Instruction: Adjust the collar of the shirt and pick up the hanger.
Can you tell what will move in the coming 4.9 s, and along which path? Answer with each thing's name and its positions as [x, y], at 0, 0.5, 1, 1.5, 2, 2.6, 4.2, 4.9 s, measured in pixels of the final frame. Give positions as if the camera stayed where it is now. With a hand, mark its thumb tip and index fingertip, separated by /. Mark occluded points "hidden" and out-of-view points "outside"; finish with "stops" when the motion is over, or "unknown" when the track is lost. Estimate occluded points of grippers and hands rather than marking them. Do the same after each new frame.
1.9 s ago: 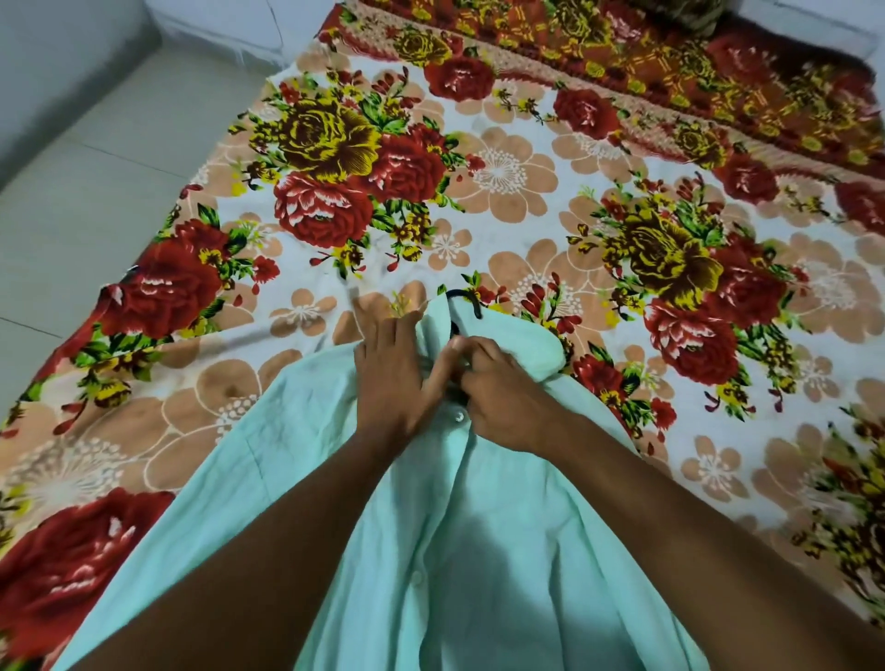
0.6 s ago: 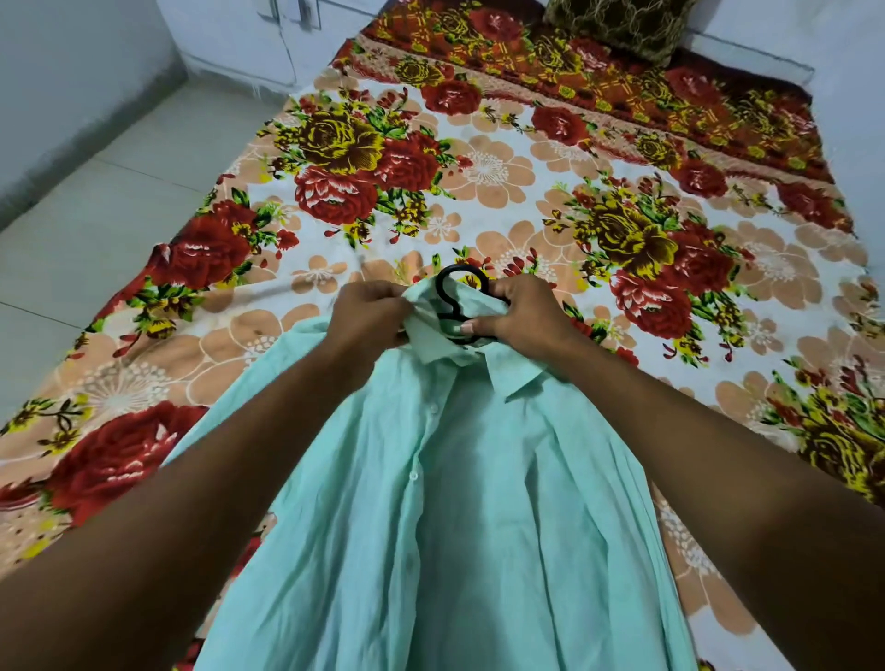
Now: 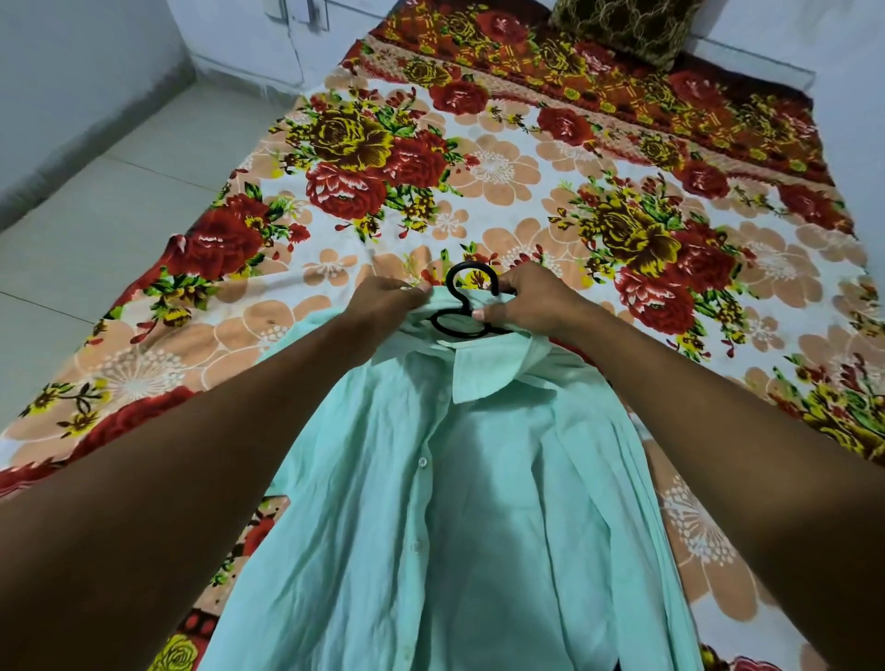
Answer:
left hand: [430, 285]/[420, 312] [430, 306]/[430, 319] [427, 305]/[428, 315] [423, 304]/[425, 314] [421, 302]/[425, 313] [420, 304]/[426, 312] [421, 295]/[423, 303] [429, 299]/[430, 312]
right hand: [474, 315]/[490, 314] [512, 313]/[496, 316] [545, 347]/[546, 350] [530, 350]/[531, 333] [540, 338]/[527, 354] [514, 337]/[521, 338] [569, 375]/[562, 362] [495, 322]/[529, 294]

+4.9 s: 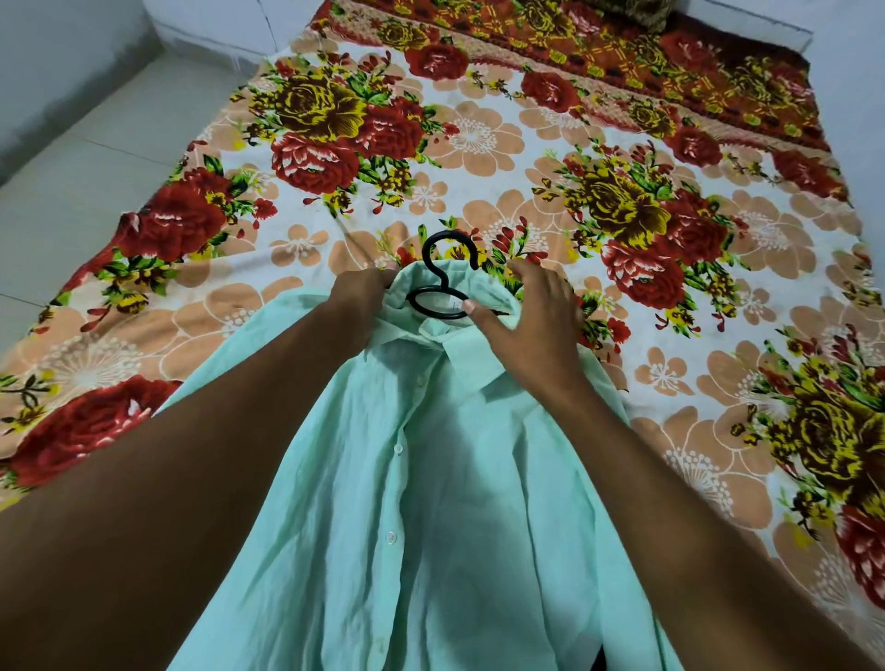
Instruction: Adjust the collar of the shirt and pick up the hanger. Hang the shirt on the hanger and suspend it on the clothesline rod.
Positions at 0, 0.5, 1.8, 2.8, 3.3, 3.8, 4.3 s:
mint green button-up shirt: [431, 484] [432, 493] [436, 503] hidden hidden hidden hidden
left hand: [403, 277]/[405, 290] [379, 299]/[386, 285] [405, 352]/[411, 264] unknown
right hand: [471, 299]/[508, 268] [465, 300]/[466, 297] [524, 326]/[511, 314] unknown

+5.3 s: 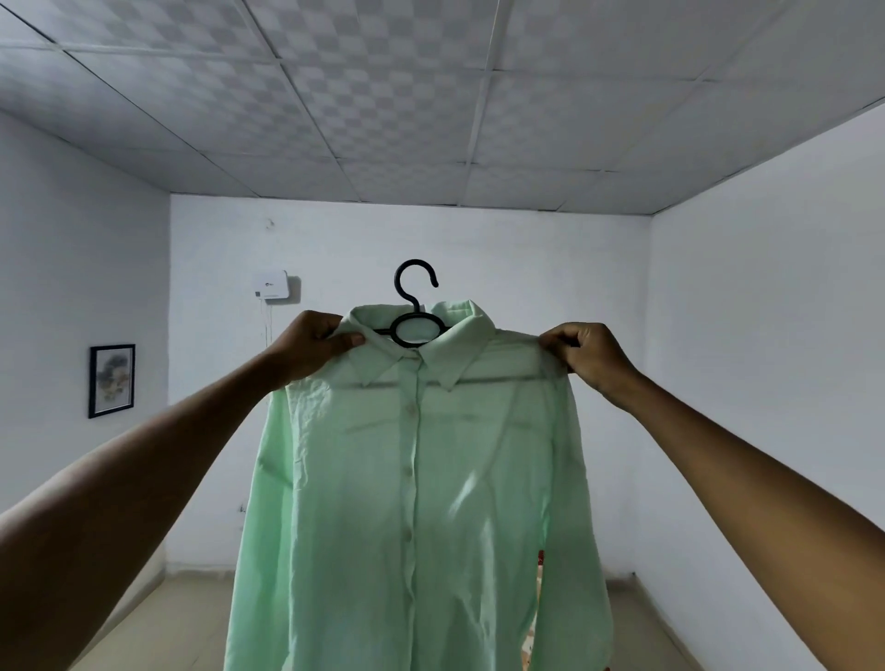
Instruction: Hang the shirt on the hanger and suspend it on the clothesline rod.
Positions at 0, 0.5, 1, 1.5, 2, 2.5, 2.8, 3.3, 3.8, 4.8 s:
mint green button-up shirt: [418, 512] [422, 490] [428, 486] [415, 489] [402, 487] [414, 484] [432, 489] [429, 509] outside hidden
black plastic hanger: [418, 329] [406, 303] [413, 310] [412, 313] [406, 320] [426, 322] [435, 330] [431, 340] [214, 420] hidden
left hand: [362, 339]/[333, 353] [357, 317]/[325, 336] [360, 325]/[331, 338] [363, 322]/[334, 339] [356, 323]/[326, 338] [374, 328]/[348, 339] [348, 353]/[344, 351] [313, 360]/[312, 364] outside unknown
right hand: [544, 342]/[537, 345] [548, 337]/[551, 330] [562, 318]/[569, 344] [558, 329]/[547, 334] [553, 353]/[517, 347] [494, 335]/[490, 336] [497, 337]/[494, 341] [494, 358]/[485, 353] [312, 409]/[306, 407] unknown

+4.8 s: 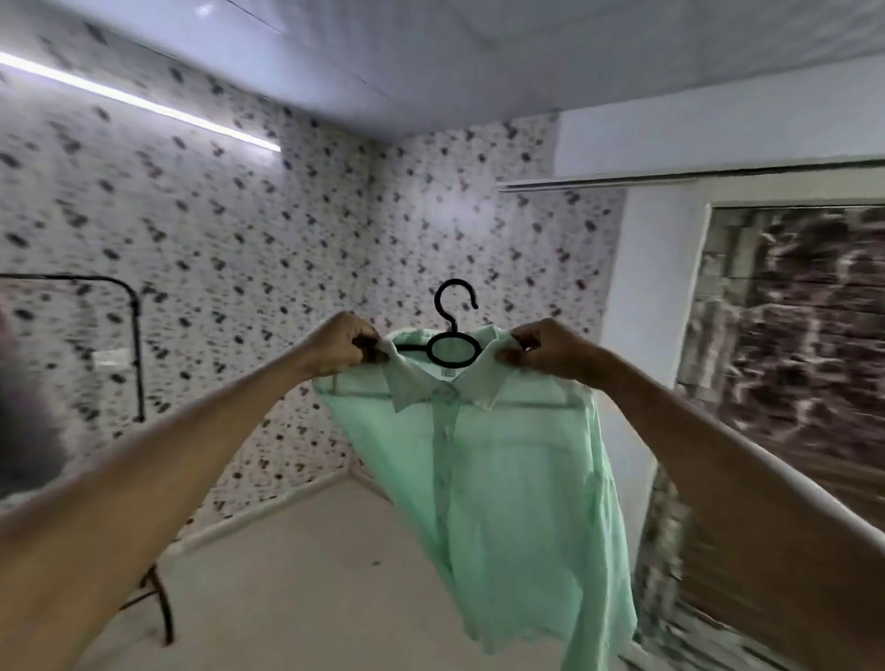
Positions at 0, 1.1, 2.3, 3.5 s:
mint green button-up shirt: [491, 491] [141, 378] [122, 358] [114, 348]
black plastic hanger: [452, 350] [130, 294] [107, 306] [91, 296]
left hand: [384, 361]/[382, 359] [76, 309]/[80, 299] [52, 286]/[52, 262] [65, 304]/[59, 281]
right hand: [501, 361]/[505, 364] [162, 297]/[158, 295] [129, 306]/[126, 303] [120, 301]/[108, 297]

